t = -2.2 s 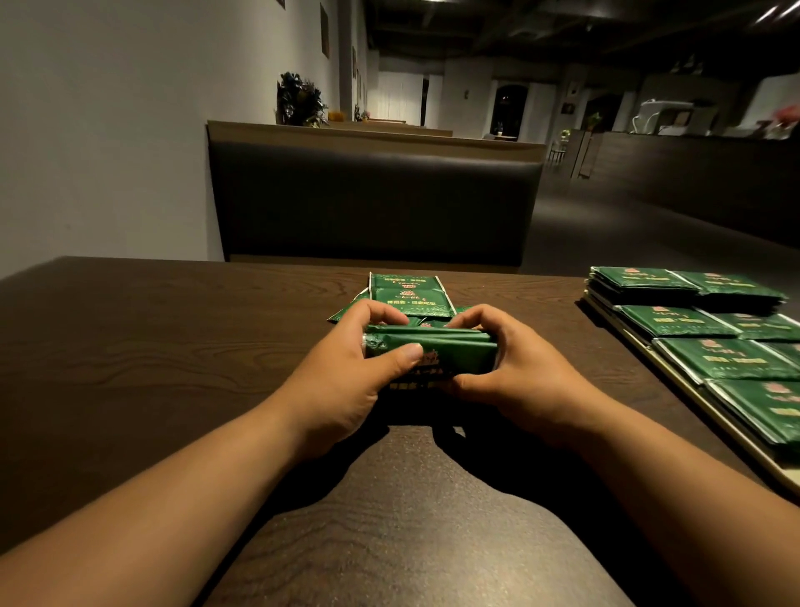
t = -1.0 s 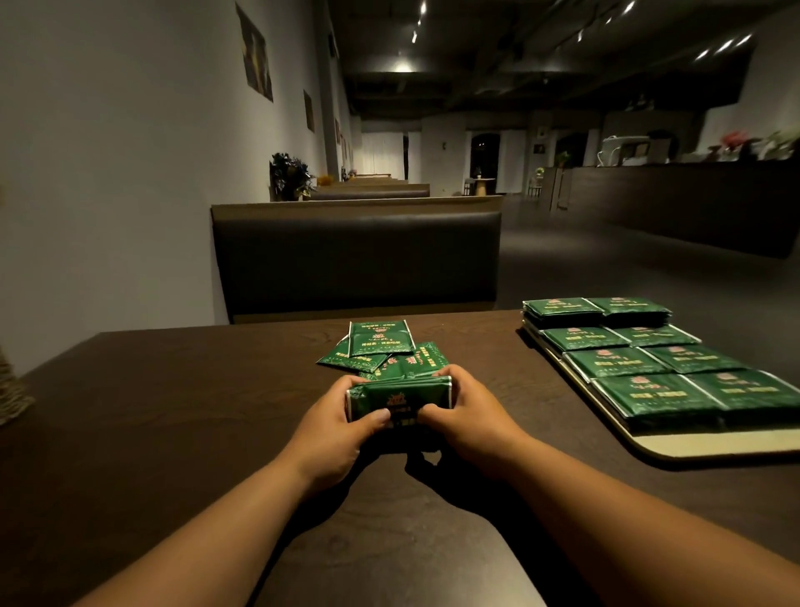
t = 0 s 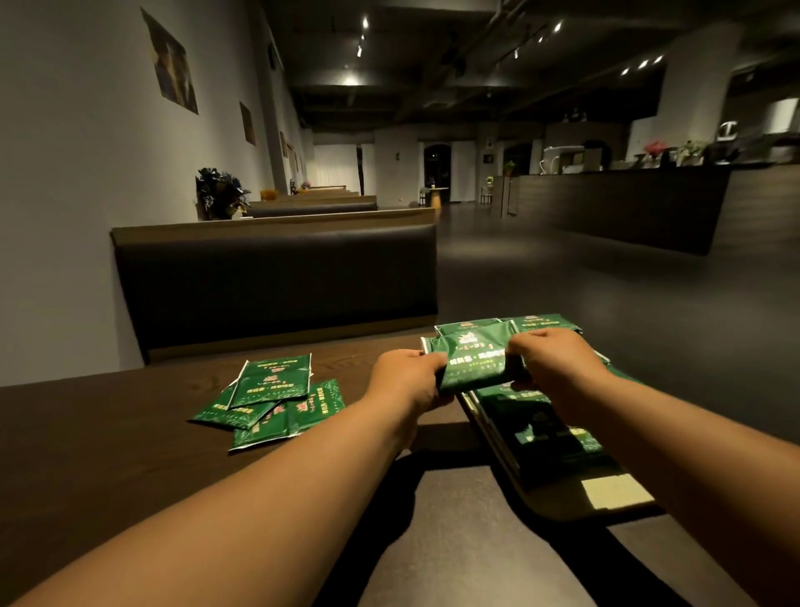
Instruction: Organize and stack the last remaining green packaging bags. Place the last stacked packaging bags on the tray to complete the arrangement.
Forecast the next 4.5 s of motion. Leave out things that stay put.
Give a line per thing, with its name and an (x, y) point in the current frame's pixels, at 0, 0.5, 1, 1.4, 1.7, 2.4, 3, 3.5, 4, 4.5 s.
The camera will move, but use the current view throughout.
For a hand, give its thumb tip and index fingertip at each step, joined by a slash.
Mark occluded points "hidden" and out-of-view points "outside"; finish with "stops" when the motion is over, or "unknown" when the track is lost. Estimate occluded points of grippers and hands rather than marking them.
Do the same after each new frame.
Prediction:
stack of folded green bags: (472, 355) (488, 354) (489, 354) (477, 357) stops
green packaging bag: (272, 380) (272, 380) (272, 380) (258, 380) (269, 395) (193, 463) (163, 472) (165, 462) (239, 425) (265, 442)
green packaging bag: (231, 411) (231, 411) (231, 411) (231, 411) (205, 422) (149, 538) (108, 550) (108, 550) (154, 500) (154, 512)
green packaging bag: (300, 414) (300, 414) (300, 414) (300, 414) (309, 433) (134, 576) stops
left hand: (448, 362)/(454, 367) (457, 359)/(460, 363) (465, 349)/(457, 364) (336, 372)/(312, 353) (300, 426)/(284, 398) (185, 463)/(158, 430) (149, 429)/(143, 403) (157, 441)/(151, 439) (155, 456)/(145, 428) (163, 490)/(125, 484)
right hand: (513, 356)/(510, 365) (525, 345)/(530, 350) (532, 347)/(538, 351) (470, 329)/(483, 327) (379, 374)/(397, 368) (220, 455)/(241, 444) (231, 438)/(241, 413) (247, 413)/(257, 393) (289, 415)/(293, 397) (306, 427)/(339, 391)

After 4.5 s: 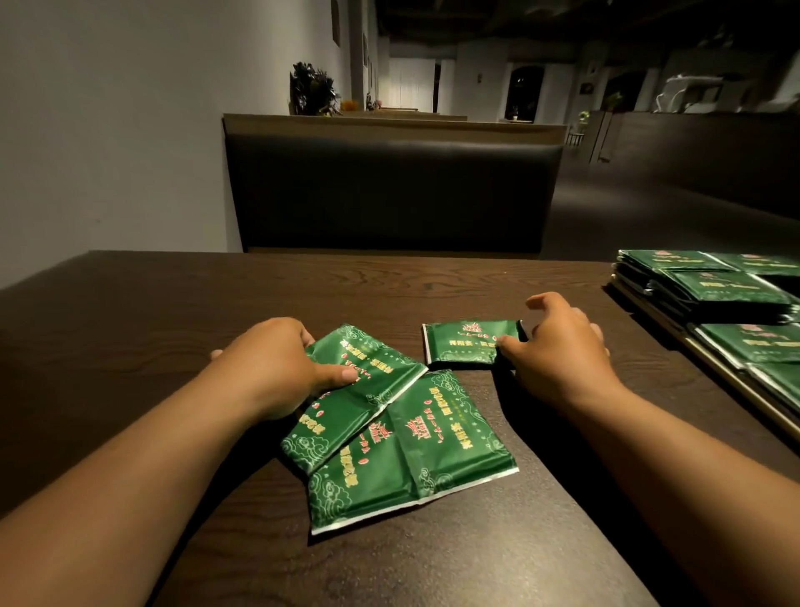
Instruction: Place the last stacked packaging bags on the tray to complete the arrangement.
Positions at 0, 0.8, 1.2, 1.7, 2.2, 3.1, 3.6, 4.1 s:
green packaging bag: (472, 342) (482, 356) (482, 356) (482, 356) hidden hidden hidden hidden
green packaging bag: (352, 390) (411, 339) (414, 324) (490, 326) (478, 335) (479, 341) (479, 344) hidden
green packaging bag: (406, 451) (406, 451) (406, 451) (406, 448) (393, 451) (417, 334) (462, 288) (487, 327)
left hand: (368, 370)/(318, 359) (395, 344)/(382, 290) (379, 311)/(375, 309) (432, 416)/(397, 366) (418, 425)/(370, 378) (394, 342)/(381, 283) (395, 308)/(390, 276) (456, 320)/(435, 315)
right hand: (499, 336)/(530, 305) (471, 309)/(488, 268) (457, 309)/(477, 275) (521, 315)/(529, 302) (506, 325)/(534, 302) (465, 316)/(476, 265) (494, 299)/(491, 314) (507, 330)/(533, 338)

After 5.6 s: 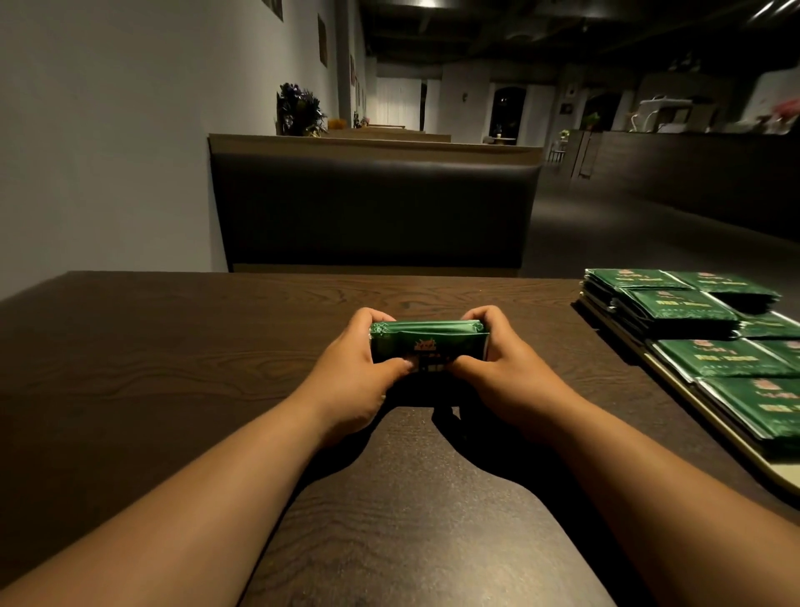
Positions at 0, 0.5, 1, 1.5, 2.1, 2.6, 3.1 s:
green packaging bag: (428, 349) (429, 360) (521, 407) outside (773, 305) (753, 304) (750, 305)
left hand: (410, 361)/(402, 330) (407, 372)/(401, 349) (479, 404)/(474, 382) (697, 318)/(709, 327) (688, 304)/(641, 287) (711, 306)/(654, 288) (690, 310)/(652, 289)
right hand: (450, 358)/(456, 330) (454, 374)/(459, 341) (567, 413)/(567, 379) outside outside (798, 307)/outside (799, 306)/outside

